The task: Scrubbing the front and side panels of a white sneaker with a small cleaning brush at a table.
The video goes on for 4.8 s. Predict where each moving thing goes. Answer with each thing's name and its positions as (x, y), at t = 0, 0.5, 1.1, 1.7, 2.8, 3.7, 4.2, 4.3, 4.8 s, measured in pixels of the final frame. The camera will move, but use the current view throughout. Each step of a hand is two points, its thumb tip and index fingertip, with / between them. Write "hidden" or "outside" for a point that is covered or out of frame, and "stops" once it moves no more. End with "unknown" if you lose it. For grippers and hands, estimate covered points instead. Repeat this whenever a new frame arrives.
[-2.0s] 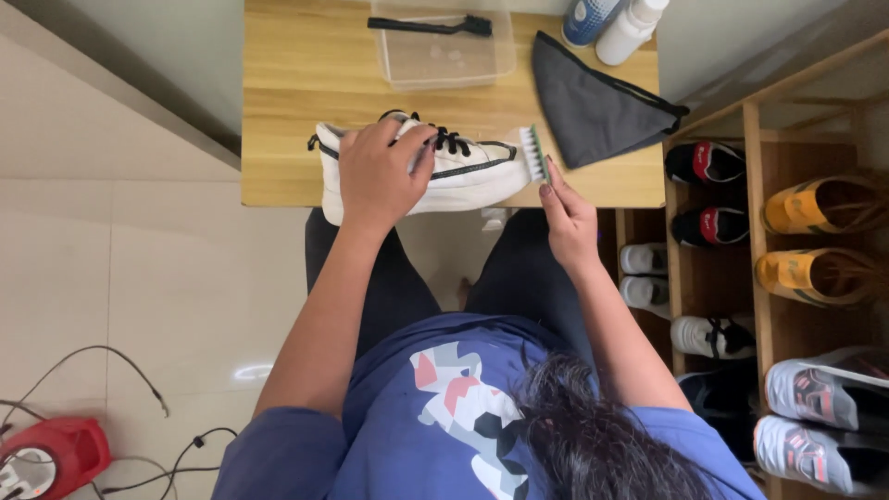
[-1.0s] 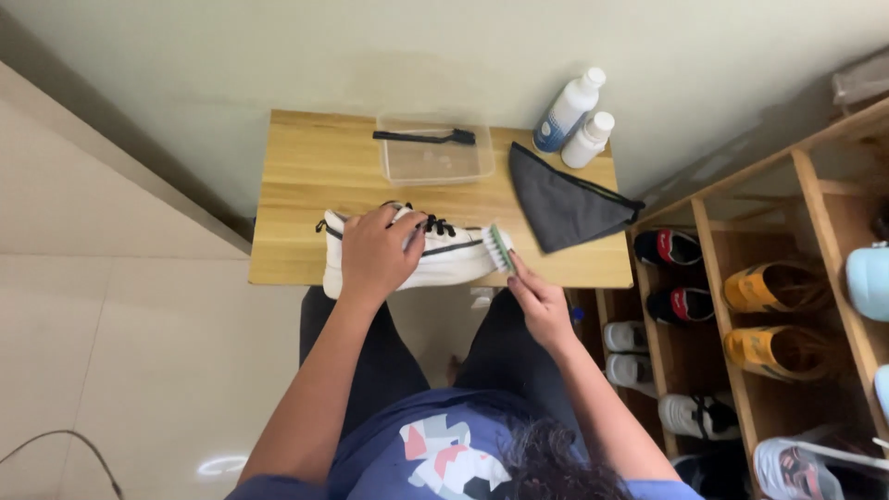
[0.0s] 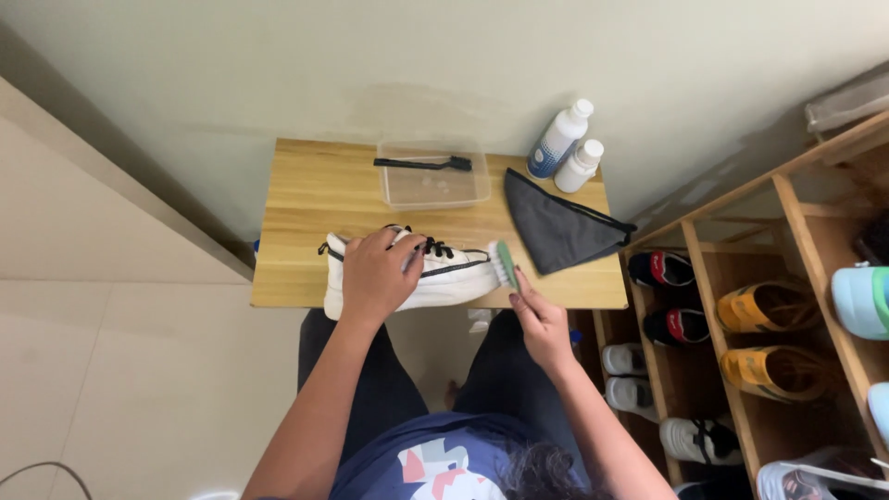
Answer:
right hand: (511, 297)/(512, 271) (514, 287)/(516, 262) (516, 289)/(519, 267) (521, 283)/(522, 260) (524, 294)/(527, 270) stops

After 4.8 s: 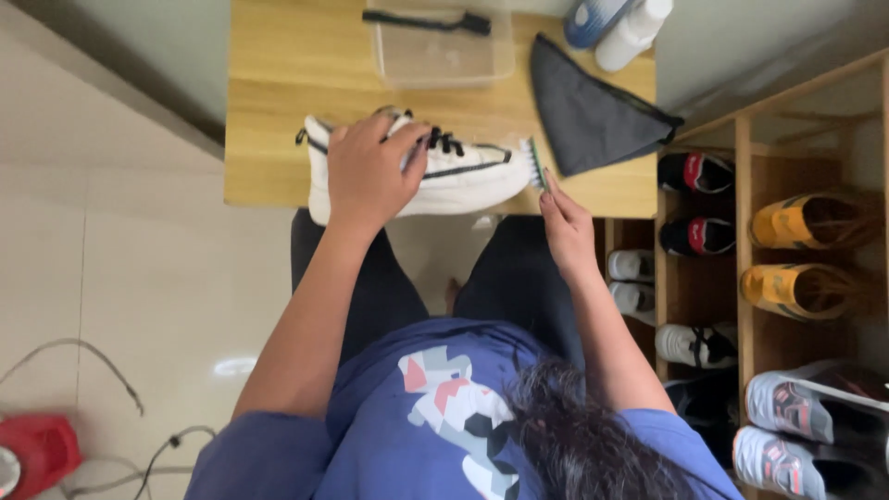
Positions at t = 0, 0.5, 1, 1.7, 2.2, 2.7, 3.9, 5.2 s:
white sneaker with black laces and trim: (418, 171) (418, 169) (418, 168) (416, 170) (417, 170) (421, 159) (428, 214) (419, 192)
green scrub brush with white bristles: (535, 167) (535, 161) (528, 156) (536, 174) (545, 163) (530, 143) (543, 161) (536, 150)
left hand: (425, 143)/(425, 132) (423, 142)/(423, 132) (420, 138)/(421, 129) (421, 140)/(423, 131) (413, 148)/(422, 141) (445, 188)/(448, 160) (464, 255)/(450, 200) (454, 231)/(487, 194)
right hand: (545, 196)/(545, 171) (541, 187)/(540, 167) (540, 184)/(531, 173) (543, 209)/(542, 183) (554, 189)/(552, 167) (537, 173)/(540, 148) (544, 198)/(552, 168) (544, 190)/(550, 158)

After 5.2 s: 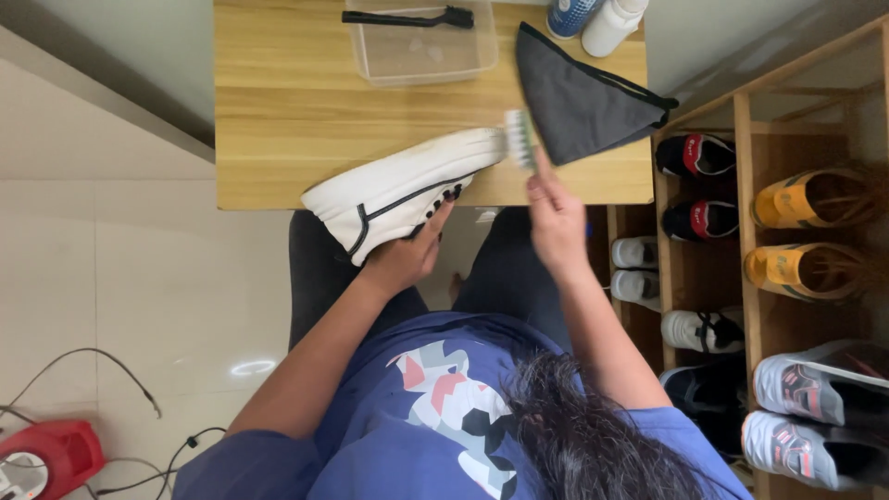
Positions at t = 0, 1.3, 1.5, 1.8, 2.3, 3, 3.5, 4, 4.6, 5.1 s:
green scrub brush with white bristles: (522, 142) (487, 147) (494, 133) (483, 137) (484, 141) (522, 143) (520, 142) (514, 143) (506, 142) (513, 137)
left hand: (441, 227)/(470, 188) (446, 243)/(463, 204) (451, 236)/(472, 189) (455, 241)/(471, 195) (457, 242)/(470, 198) (450, 244)/(470, 200) (452, 248)/(469, 202) (452, 240)/(473, 196) stops
right hand: (533, 182)/(537, 149) (488, 191)/(495, 158) (501, 182)/(502, 152) (489, 181)/(492, 150) (490, 185)/(494, 152) (526, 180)/(529, 151) (521, 176)/(526, 149) (520, 180)/(525, 150) (506, 184)/(512, 155) (514, 178)/(521, 147)

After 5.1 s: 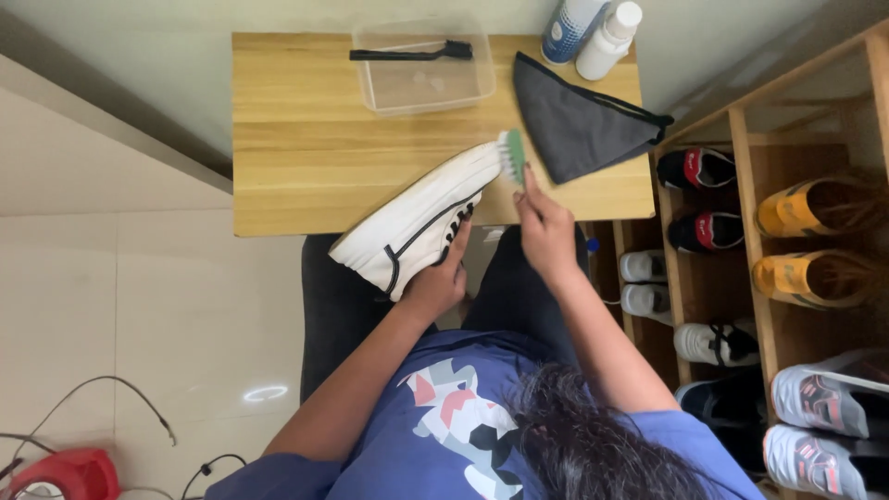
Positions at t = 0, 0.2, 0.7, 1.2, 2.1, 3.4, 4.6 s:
green scrub brush with white bristles: (513, 158) (513, 158) (509, 162) (508, 165) (496, 164) (496, 174) (498, 165)
left hand: (460, 259)/(480, 210) (457, 261)/(476, 216) (467, 293)/(473, 226) (444, 242)/(461, 216) (450, 224)/(449, 178) stops
right hand: (516, 198)/(521, 168) (518, 195)/(520, 167) (515, 201)/(520, 172) (512, 205)/(519, 175) (506, 202)/(509, 173) (507, 212)/(508, 184) (506, 196)/(508, 174)

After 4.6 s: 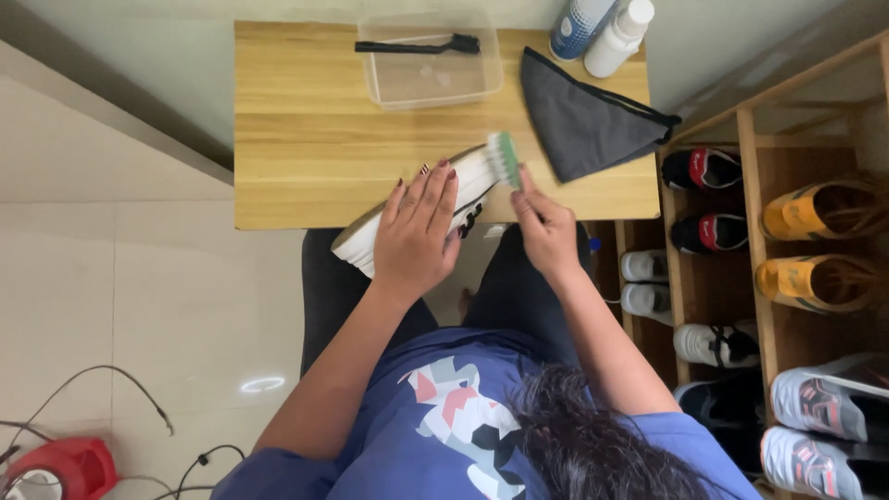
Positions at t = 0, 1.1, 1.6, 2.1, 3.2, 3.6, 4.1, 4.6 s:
green scrub brush with white bristles: (504, 162) (528, 156) (532, 153) (524, 146) (522, 148) (515, 147) (504, 144) (503, 143)
right hand: (512, 194)/(514, 172) (543, 182)/(546, 158) (549, 178)/(552, 156) (549, 164)/(544, 148) (554, 166)/(541, 154) (545, 163)/(534, 151) (536, 164)/(524, 150) (523, 178)/(521, 154)

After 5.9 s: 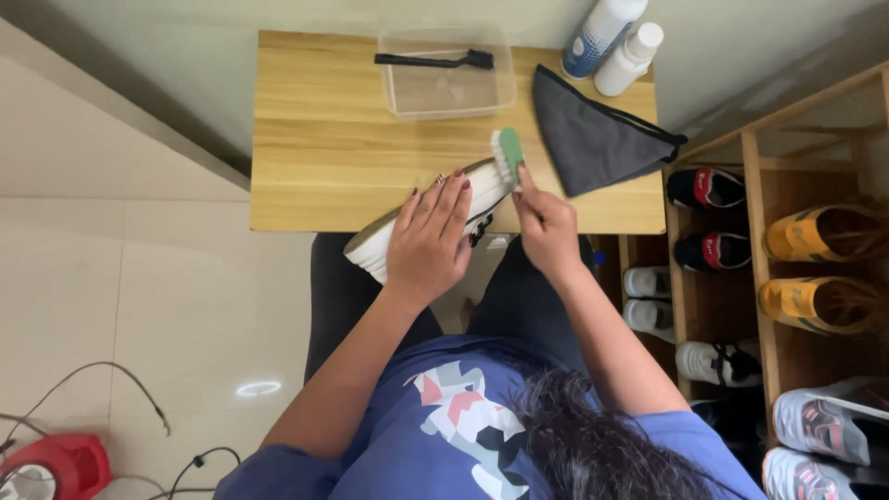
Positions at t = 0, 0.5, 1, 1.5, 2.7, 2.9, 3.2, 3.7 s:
green scrub brush with white bristles: (508, 160) (528, 160) (513, 155) (522, 156) (533, 162) (526, 163) (534, 174) (537, 176)
right hand: (517, 201)/(520, 174) (533, 204)/(537, 178) (518, 199)/(521, 171) (524, 195)/(527, 167) (532, 195)/(536, 167) (528, 199)/(533, 170) (536, 211)/(539, 183) (543, 212)/(543, 182)

